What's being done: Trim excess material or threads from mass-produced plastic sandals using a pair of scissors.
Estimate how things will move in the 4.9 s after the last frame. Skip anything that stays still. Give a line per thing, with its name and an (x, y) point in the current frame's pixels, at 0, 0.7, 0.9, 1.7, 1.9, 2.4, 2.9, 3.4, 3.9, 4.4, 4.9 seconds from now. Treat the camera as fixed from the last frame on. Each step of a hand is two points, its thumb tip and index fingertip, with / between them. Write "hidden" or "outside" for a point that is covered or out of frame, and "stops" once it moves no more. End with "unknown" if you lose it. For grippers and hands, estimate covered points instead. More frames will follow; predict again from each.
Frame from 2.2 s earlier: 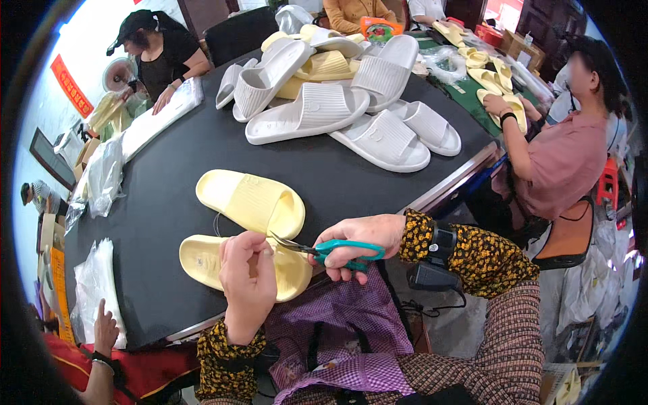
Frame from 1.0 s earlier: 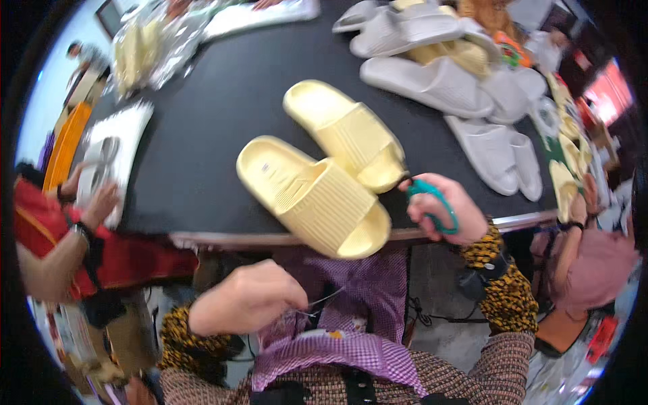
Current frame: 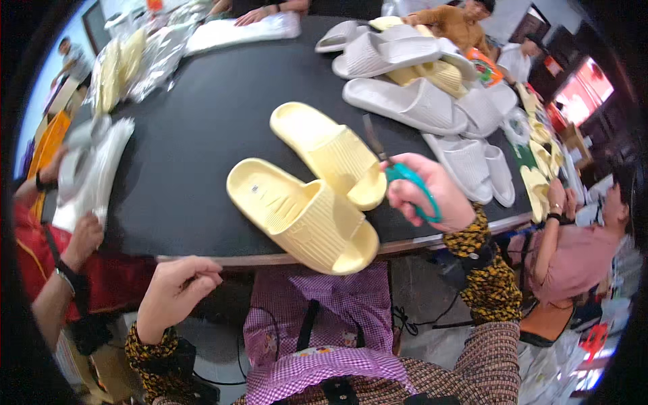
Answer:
teal-handled scissors: (399, 177) (394, 186) (389, 192) (404, 211) (415, 211) (371, 203) (357, 220) (350, 216) (354, 214) (357, 221) (394, 194)
yellow ribbed sandal: (303, 217) (305, 186) (320, 176) (311, 187) (302, 206) (297, 212) (291, 213) (288, 219) (289, 220) (290, 217) (295, 203)
yellow ribbed sandal: (329, 155) (328, 151) (330, 152) (311, 125) (285, 142) (280, 161) (279, 159) (277, 162) (278, 163) (277, 161) (272, 152)
left hand: (213, 276)/(217, 264) (288, 169)/(297, 135) (296, 162)/(301, 132) (293, 160)/(289, 135) (323, 179)/(305, 157) (322, 178)/(308, 158) (320, 176)/(307, 158) (320, 181)/(299, 159) (319, 180)/(303, 162) (319, 178)/(301, 158) (319, 166)/(304, 152)
right hand: (394, 188)/(384, 170) (391, 197)/(383, 182) (389, 205)/(380, 188) (392, 223)/(381, 195) (406, 222)/(398, 197) (364, 218)/(353, 194) (354, 236)/(341, 211) (349, 232)/(338, 211) (352, 232)/(341, 208) (355, 237)/(345, 216) (386, 212)/(378, 183)

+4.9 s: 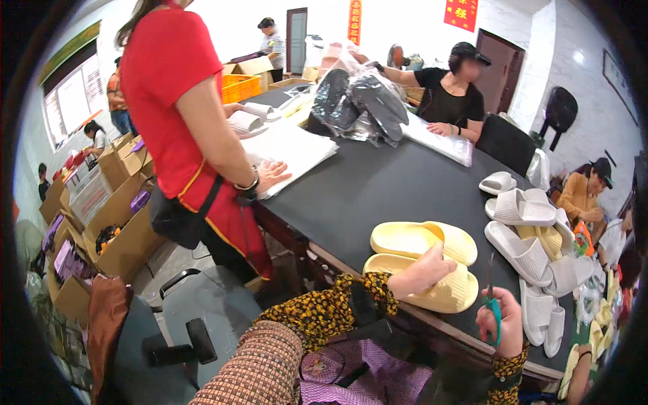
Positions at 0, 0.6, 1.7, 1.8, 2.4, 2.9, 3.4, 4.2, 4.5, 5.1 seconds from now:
teal-handled scissors: (492, 304) (517, 256) (456, 238) (456, 239) (474, 262) (481, 259) (480, 259) (479, 260) (470, 260) (455, 242)
yellow ribbed sandal: (423, 282) (440, 255) (449, 262) (451, 263) (435, 262) (433, 263) (432, 262) (431, 263) (435, 260) (447, 265)
yellow ribbed sandal: (424, 241) (446, 215) (467, 231) (469, 232) (451, 228) (443, 226) (443, 226) (443, 226) (449, 227) (467, 234)
left hand: (455, 266)/(446, 253) (463, 241)/(457, 232) (453, 236)/(452, 231) (454, 237)/(454, 230) (455, 253)/(450, 243) (463, 254)/(459, 245) (463, 253)/(461, 243) (461, 257)/(460, 246) (450, 249)/(449, 237) (457, 242)/(458, 233)
right hand: (482, 313)/(486, 293) (503, 255)/(504, 236) (454, 241)/(459, 233) (454, 242)/(458, 234) (470, 258)/(472, 249) (474, 263)/(475, 253) (474, 263)/(474, 253) (473, 263)/(474, 255) (464, 255)/(469, 244) (454, 245)/(458, 236)

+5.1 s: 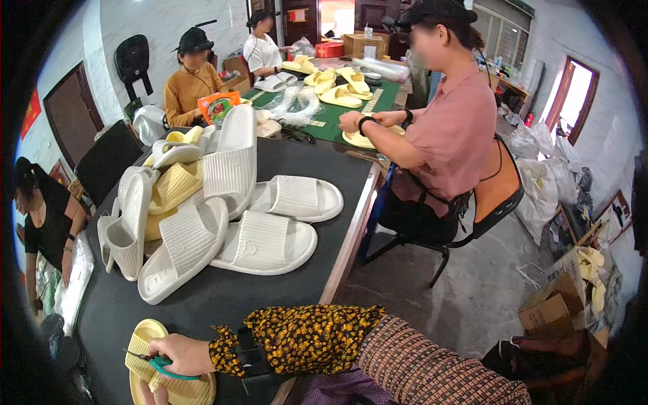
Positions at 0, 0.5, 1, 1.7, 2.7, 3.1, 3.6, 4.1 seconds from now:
teal-handled scissors: (160, 362) (159, 362) (161, 362) (162, 362) (159, 353) (171, 351) (175, 359) (178, 365)
yellow ribbed sandal: (187, 389) (187, 390) (188, 391) (190, 392) (166, 386) (156, 380) (137, 388) (140, 388)
yellow ribbed sandal: (147, 356) (145, 355) (146, 354) (145, 356) (119, 364) (115, 370) (102, 384) (103, 380)
left hand: (158, 381)/(148, 363) (156, 385)/(144, 362) (157, 381)/(147, 365) (157, 380)/(146, 362) (148, 388)/(131, 378) (142, 394)/(126, 386) (128, 395)/(106, 383) (131, 394)/(109, 381)
right hand: (163, 369)/(152, 354) (163, 369)/(153, 353) (163, 370)/(153, 354) (166, 372)/(155, 354) (159, 363)/(148, 345) (169, 364)/(155, 338) (184, 374)/(166, 352) (188, 376)/(168, 356)

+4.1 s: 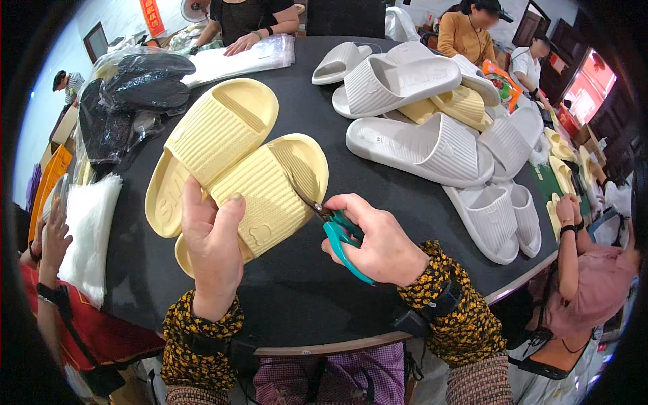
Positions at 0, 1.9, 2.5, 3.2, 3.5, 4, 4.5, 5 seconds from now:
teal-handled scissors: (332, 227) (348, 205) (345, 209) (344, 208) (347, 205) (356, 201) (350, 198) (359, 195)
yellow ribbed sandal: (255, 202) (270, 227) (272, 234) (269, 233) (271, 234) (275, 235) (277, 235) (281, 236)
yellow ribbed sandal: (211, 150) (246, 162) (258, 158) (259, 154) (262, 153) (269, 153) stops
left hand: (234, 197)/(216, 157) (268, 214)/(264, 184) (271, 210)/(272, 182) (272, 208)/(275, 184) (275, 211)/(277, 185) (280, 218)/(284, 189) (274, 219)/(274, 184) (275, 220)/(277, 190)
right hand: (329, 245)/(330, 208) (337, 221)/(345, 190) (339, 224)/(345, 190) (337, 222)/(347, 189) (340, 220)/(347, 189) (346, 215)/(357, 181) (341, 211)/(353, 179) (343, 212)/(360, 174)

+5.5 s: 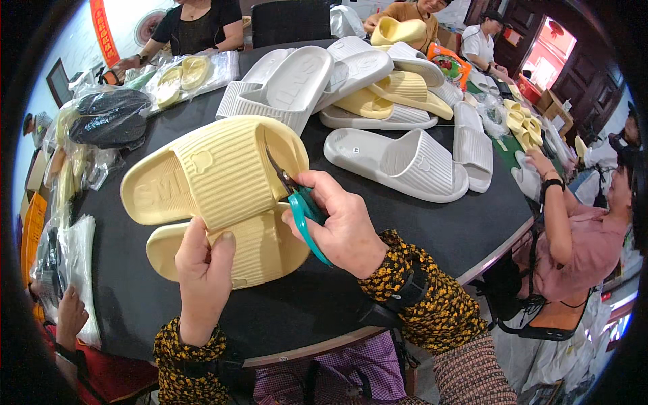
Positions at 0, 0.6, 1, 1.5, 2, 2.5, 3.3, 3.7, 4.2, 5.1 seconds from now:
teal-handled scissors: (300, 201) (291, 211) (307, 199) (349, 174) (462, 194) (531, 222) (426, 197) (424, 193) (434, 214) (496, 210)
yellow ribbed sandal: (233, 249) (228, 246) (226, 242) (248, 261) (273, 289) (277, 304) (263, 301) (269, 323) (268, 306) (369, 197)
yellow ribbed sandal: (215, 172) (204, 179) (200, 176) (254, 174) (352, 184) (421, 175) (334, 233) (336, 233) (345, 243) (433, 163)
left hand: (225, 234)/(222, 205) (219, 230)/(211, 198) (217, 228)/(210, 196) (254, 241)/(251, 209) (270, 281)/(274, 263) (274, 307)/(288, 301) (240, 346)/(215, 294) (240, 357)/(225, 317) (205, 302)/(209, 290) (318, 188)/(323, 173)
right hand: (287, 215)/(295, 180) (288, 227)/(293, 193) (293, 204)/(303, 176) (328, 175)/(337, 149) (447, 197)/(452, 167) (528, 211)/(530, 188) (416, 214)/(411, 189) (415, 211)/(409, 182) (424, 229)/(416, 208) (497, 197)/(489, 184)

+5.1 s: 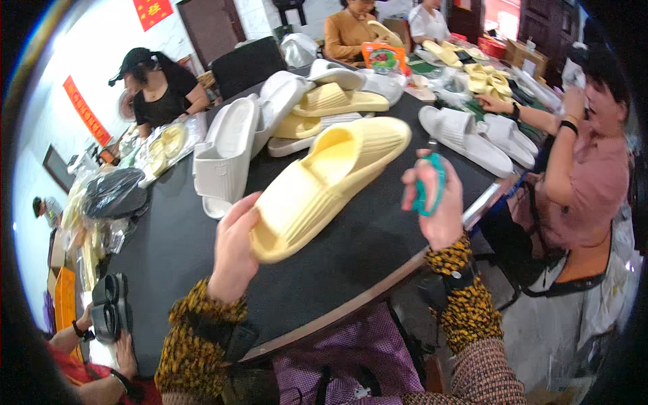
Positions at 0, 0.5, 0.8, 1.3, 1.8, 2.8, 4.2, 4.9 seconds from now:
teal-handled scissors: (429, 177) (401, 203) (387, 212) (392, 205) (397, 202) (391, 203) (401, 201) (285, 214)
yellow ribbed sandal: (302, 205) (361, 177) stops
yellow ribbed sandal: (354, 157) (401, 148) stops
light gray ribbed sandal: (229, 154) (225, 149) (246, 181) (275, 274) (274, 274) (279, 279) (260, 295) (223, 251)
light gray ribbed sandal: (206, 157) (206, 157) (205, 155) (213, 224) (221, 222) (247, 237) (222, 338) (177, 233)
left hand: (258, 209)/(265, 197) (236, 172)/(220, 153) (229, 200)/(220, 192) (270, 285)/(267, 272) (222, 225)/(228, 210) (251, 291)/(246, 274) (211, 302)/(213, 316) (187, 247)/(182, 228)
right hand: (419, 164)/(417, 155) (390, 208)/(391, 189) (377, 222)/(378, 198) (381, 218)/(382, 193) (384, 209)/(386, 189) (381, 213)/(382, 190) (387, 205)/(390, 187) (267, 239)/(264, 187)

